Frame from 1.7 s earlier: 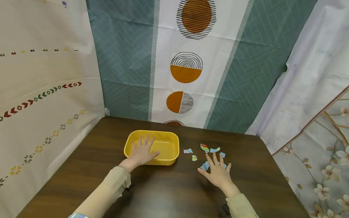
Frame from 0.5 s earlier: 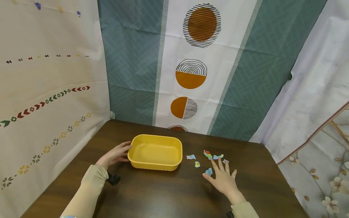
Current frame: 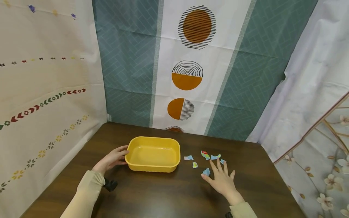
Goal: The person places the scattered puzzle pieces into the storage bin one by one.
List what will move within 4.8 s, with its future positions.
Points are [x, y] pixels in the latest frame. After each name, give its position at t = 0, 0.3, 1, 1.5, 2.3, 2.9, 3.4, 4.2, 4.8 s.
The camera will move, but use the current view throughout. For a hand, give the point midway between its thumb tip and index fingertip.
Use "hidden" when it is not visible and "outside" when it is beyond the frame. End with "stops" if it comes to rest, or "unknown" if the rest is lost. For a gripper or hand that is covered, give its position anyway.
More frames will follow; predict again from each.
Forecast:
blue puzzle piece: [206, 172] [206, 172] [206, 172] [206, 171] [206, 172] [205, 171] [205, 169] [198, 158] [179, 148]
right hand: [205, 168] [205, 168] [209, 167] [205, 172] [205, 176] [204, 173] [204, 171] [196, 160] [177, 150]

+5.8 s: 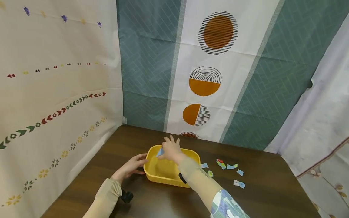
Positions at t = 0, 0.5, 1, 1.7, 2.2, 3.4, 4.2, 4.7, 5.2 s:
blue puzzle piece: [160, 152] [160, 155] [160, 157] [159, 162] stops
right hand: [158, 154] [158, 156] [158, 160] [156, 163] [156, 164] [159, 156] [181, 149] [198, 151] [204, 160]

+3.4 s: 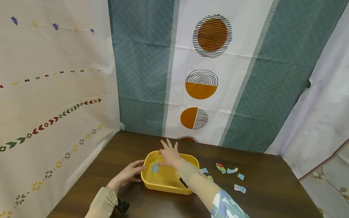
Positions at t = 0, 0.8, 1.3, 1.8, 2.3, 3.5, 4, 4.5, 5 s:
right hand: [156, 160] [177, 153] [196, 155] [202, 164] [203, 168] [203, 171] [203, 173] [204, 174] [209, 173]

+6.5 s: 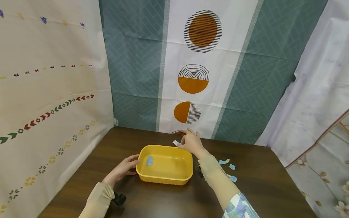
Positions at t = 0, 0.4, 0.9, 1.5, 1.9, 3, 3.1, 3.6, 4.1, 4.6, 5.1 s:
blue and pale pink puzzle piece: [177, 143] [162, 144] [157, 152] [157, 156] [158, 158] [160, 160] stops
right hand: [178, 147] [165, 149] [160, 156] [159, 160] [159, 161] [162, 162] [162, 162] [161, 161] [162, 153] [171, 144] [191, 141]

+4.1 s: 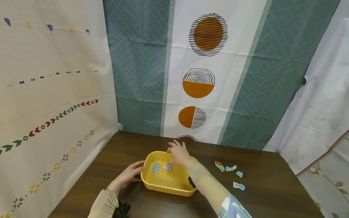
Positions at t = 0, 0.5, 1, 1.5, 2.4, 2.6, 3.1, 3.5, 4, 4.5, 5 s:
right hand: [166, 159] [176, 150] [197, 147] [215, 155] [219, 166] [219, 166] [220, 166] [220, 167] [220, 168] [220, 169] [221, 163]

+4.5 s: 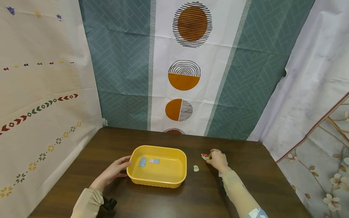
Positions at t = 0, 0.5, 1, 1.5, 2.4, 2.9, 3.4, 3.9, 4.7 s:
red and green puzzle piece: [206, 156] [206, 152] [201, 144] [183, 143] [170, 155] [167, 160] stops
right hand: [206, 160] [208, 155] [202, 147] [185, 146] [170, 158] [167, 163] stops

